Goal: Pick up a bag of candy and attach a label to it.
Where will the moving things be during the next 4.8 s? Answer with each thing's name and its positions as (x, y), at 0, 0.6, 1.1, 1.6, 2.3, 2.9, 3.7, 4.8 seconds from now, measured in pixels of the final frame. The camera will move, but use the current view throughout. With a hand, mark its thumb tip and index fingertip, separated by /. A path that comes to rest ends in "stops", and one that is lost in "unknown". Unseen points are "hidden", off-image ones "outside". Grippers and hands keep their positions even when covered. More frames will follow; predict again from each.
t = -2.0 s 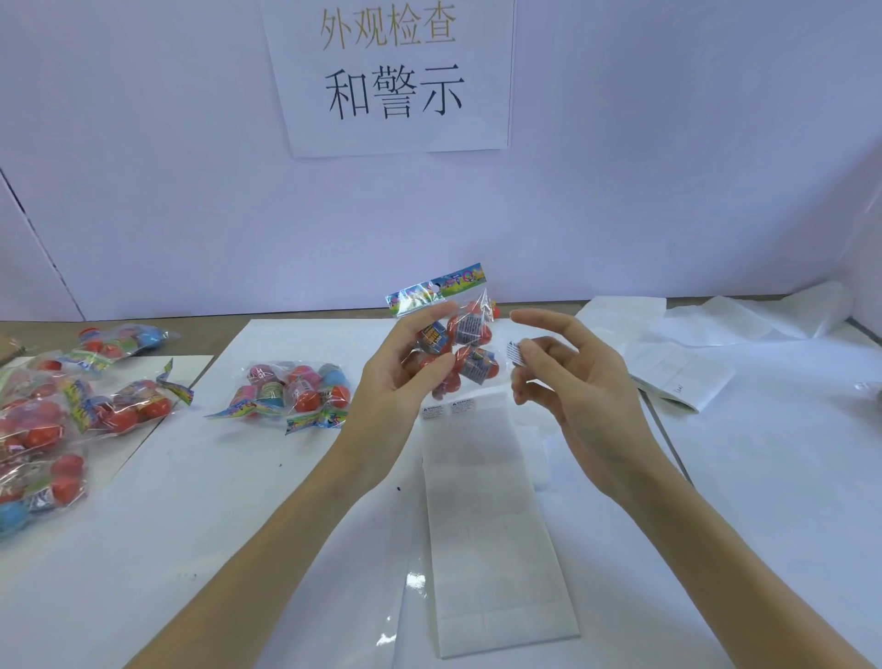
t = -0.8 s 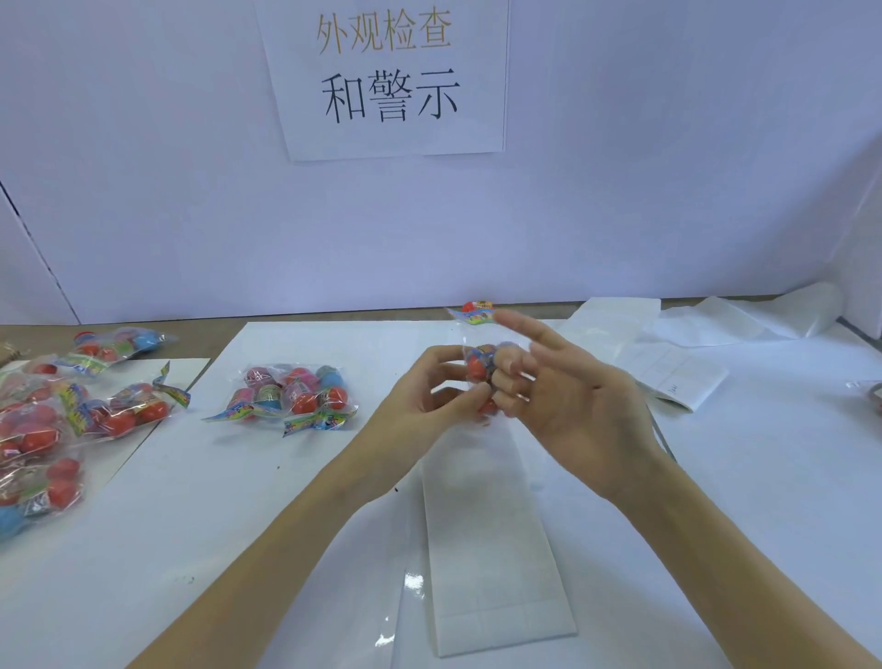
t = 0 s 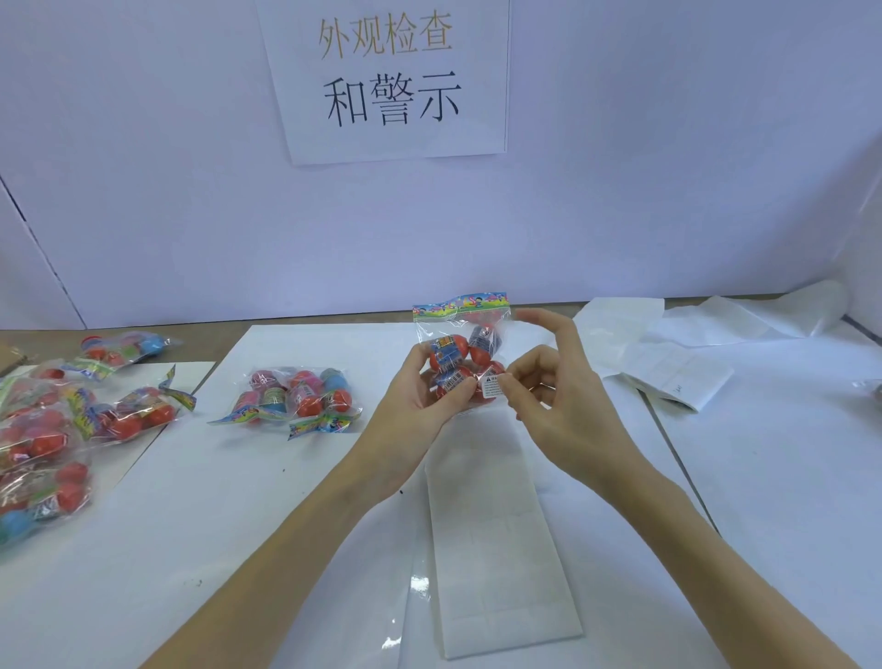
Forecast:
clear bag of red and blue candy eggs: (322, 401) (322, 401) (322, 401) (322, 401) (363, 385) (471, 375) (469, 381) (471, 384)
left hand: (474, 379)/(462, 348) (491, 382)/(463, 345) (479, 376)/(456, 348) (466, 363)/(467, 362) (379, 381)/(385, 348) (453, 347)/(451, 357) (415, 336)/(436, 355) (425, 343)/(445, 349)
right hand: (502, 376)/(515, 319) (496, 380)/(510, 327) (491, 362)/(497, 374) (488, 371)/(486, 394) (513, 370)/(485, 339) (497, 365)/(492, 366) (488, 373)/(480, 370) (486, 370)/(472, 378)

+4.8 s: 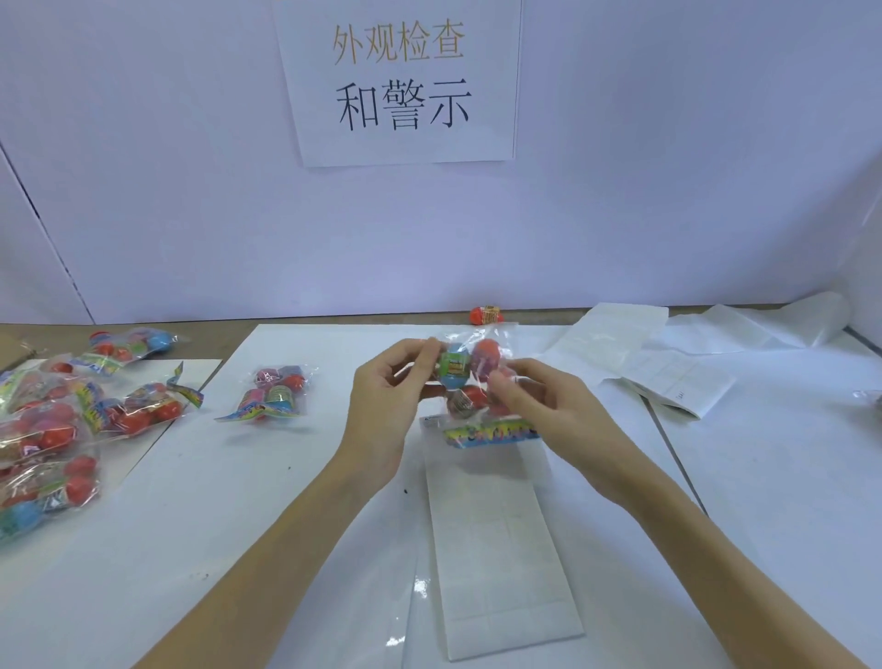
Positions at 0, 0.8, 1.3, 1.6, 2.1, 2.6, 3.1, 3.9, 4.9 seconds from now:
clear bag of red and blue candy eggs: (478, 386) (505, 382) (529, 378) (504, 377) (502, 403) (457, 389) (440, 339) (441, 351) (455, 339)
long white label backing sheet: (496, 528) (496, 528) (496, 528) (496, 528) (496, 528) (496, 528) (496, 528) (493, 520) (479, 488)
small white printed label: (466, 414) (466, 414) (466, 414) hidden hidden hidden hidden (485, 396) (499, 367)
left hand: (432, 345)/(451, 352) (471, 375)/(464, 351) (449, 349)/(457, 358) (449, 362)/(450, 373) (461, 365)/(460, 385) (430, 342)/(442, 367) (446, 356)/(437, 303) (466, 376)/(465, 386) (468, 377)/(470, 327)
right hand: (493, 372)/(478, 380) (552, 334)/(510, 343) (545, 343)/(543, 357) (531, 350)/(524, 353) (527, 351)/(502, 367) (493, 374)/(474, 395) (532, 363)/(504, 361) (500, 393)/(487, 384) (514, 365)/(515, 324)

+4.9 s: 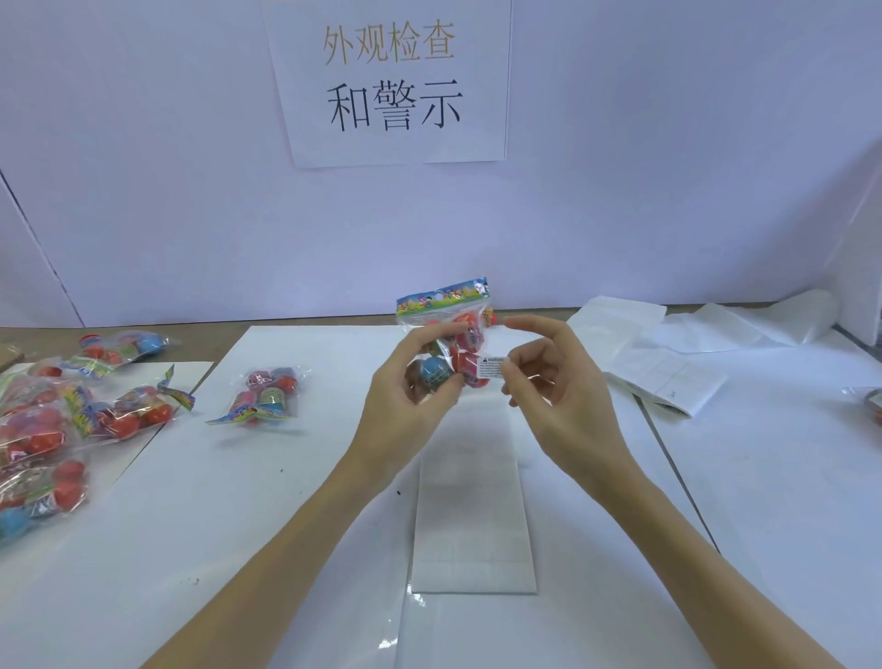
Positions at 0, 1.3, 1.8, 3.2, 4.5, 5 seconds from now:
clear bag of red and blue candy eggs: (446, 339) (468, 351) hidden hidden hidden hidden
clear bag of multicolored candy eggs: (262, 396) (262, 396) (262, 396) (480, 398) (484, 402) (472, 421)
left hand: (460, 377)/(462, 328) (476, 372)/(466, 326) (333, 389)/(298, 367) (438, 364)/(446, 366) (437, 362)/(445, 378) (451, 359)/(459, 372)
right hand: (506, 365)/(507, 324) (483, 372)/(484, 393) (555, 335)/(521, 293) (526, 345)/(495, 354) (516, 344)/(476, 354) (476, 393)/(465, 395)

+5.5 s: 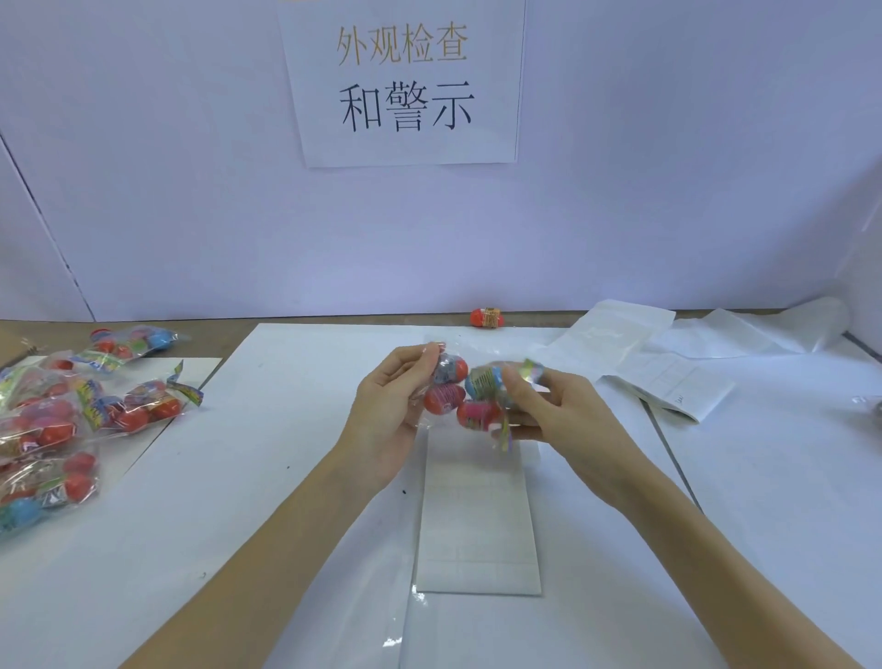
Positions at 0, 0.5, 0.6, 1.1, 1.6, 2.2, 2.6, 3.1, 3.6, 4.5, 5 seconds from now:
clear bag of multicolored candy eggs: (477, 395) (479, 372) (486, 356) (499, 381) (482, 367) (494, 392) (468, 396) (447, 358) (404, 352) (441, 359) (447, 360)
small white printed label: (450, 393) (450, 393) (450, 393) (450, 393) (450, 393) (450, 393) (450, 393) (450, 393) (450, 393) (471, 375) (470, 380)
left hand: (438, 350)/(449, 349) (422, 345)/(439, 340) (439, 346)/(454, 343) (458, 362)/(455, 343) (424, 356)/(434, 355) (457, 376)/(469, 381) (435, 350)/(438, 378) (443, 351)/(408, 304) (433, 376)/(436, 366) (457, 377)/(461, 391) (456, 379)/(459, 407)
right hand: (503, 369)/(483, 377) (524, 369)/(502, 383) (543, 357)/(515, 353) (519, 359)/(517, 338) (517, 367)/(501, 369) (534, 353)/(503, 372) (500, 378)/(475, 396) (511, 371)/(505, 355) (490, 413)/(480, 394) (504, 385)/(486, 368) (505, 385)/(495, 375)

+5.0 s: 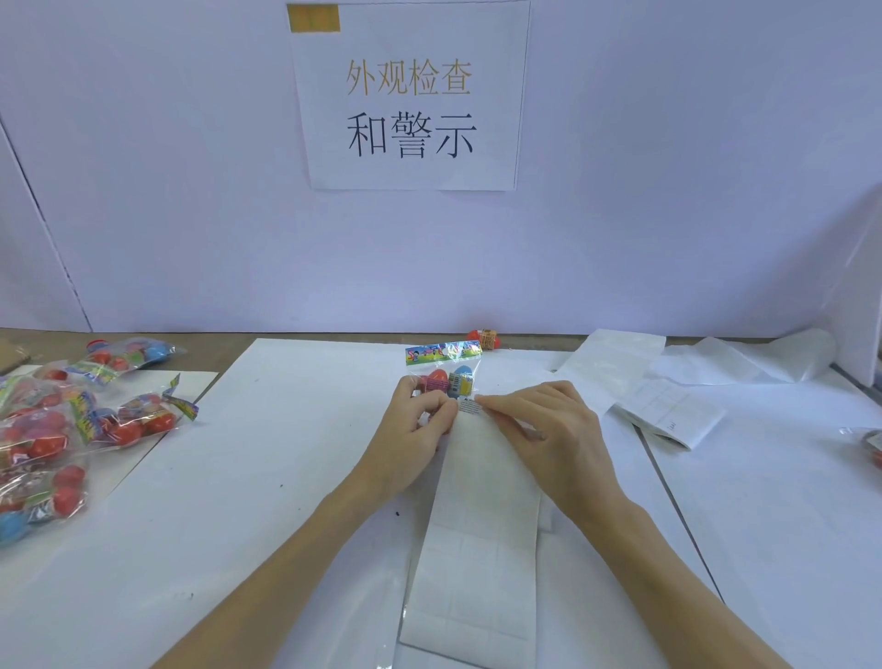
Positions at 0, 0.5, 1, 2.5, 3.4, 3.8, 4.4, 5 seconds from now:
clear bag of multicolored candy eggs: (444, 381) (443, 387) (413, 353) (462, 377) hidden hidden hidden hidden
clear bag of mostly red candy eggs: (141, 417) (141, 417) (141, 417) (141, 417) (141, 417) (206, 388) (436, 387) (472, 424)
small white printed label: (469, 406) (467, 411) (505, 373) (487, 407) hidden hidden hidden hidden
left hand: (453, 400)/(455, 428) (451, 396)/(462, 420) (424, 378)/(431, 350) (477, 404)/(470, 386) (272, 390)/(216, 360) (258, 400)/(227, 378) (401, 364)/(418, 367) (436, 382)/(433, 398)
right hand: (501, 407)/(490, 397) (486, 419)/(476, 412) (520, 380)/(516, 374) (492, 385)/(476, 406) (510, 384)/(465, 384) (489, 405)/(448, 406) (492, 378)/(484, 362) (521, 375)/(487, 394)

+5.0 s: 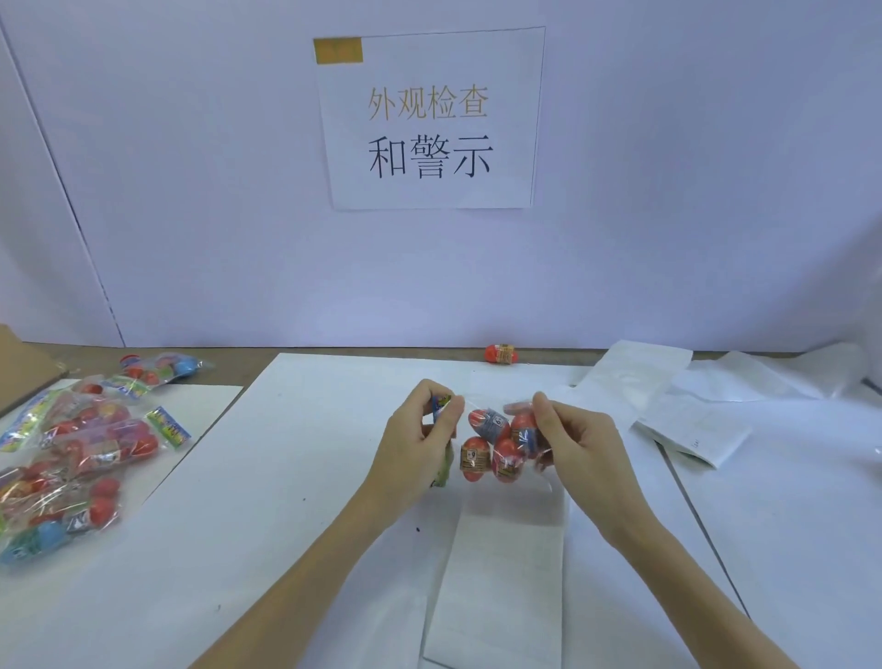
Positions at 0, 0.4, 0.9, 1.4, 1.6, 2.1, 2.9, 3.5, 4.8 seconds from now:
clear bag of mostly red candy eggs: (493, 441) (483, 428) (485, 468) (491, 428) (504, 448) (496, 411) (496, 423) (495, 382) (456, 420)
left hand: (456, 398)/(453, 414) (442, 390)/(444, 401) (474, 403)/(481, 417) (441, 395)/(447, 409) (473, 403)/(482, 419) (453, 395)/(448, 414) (451, 395)/(461, 416) (457, 401)/(461, 373) (431, 379)/(454, 385)
right hand: (541, 392)/(507, 411) (506, 412)/(503, 408) (528, 396)/(499, 446) (500, 427)/(497, 434) (518, 409)/(506, 445) (518, 410)/(505, 422) (500, 435)/(483, 429) (530, 416)/(531, 403) (489, 456)/(489, 469)

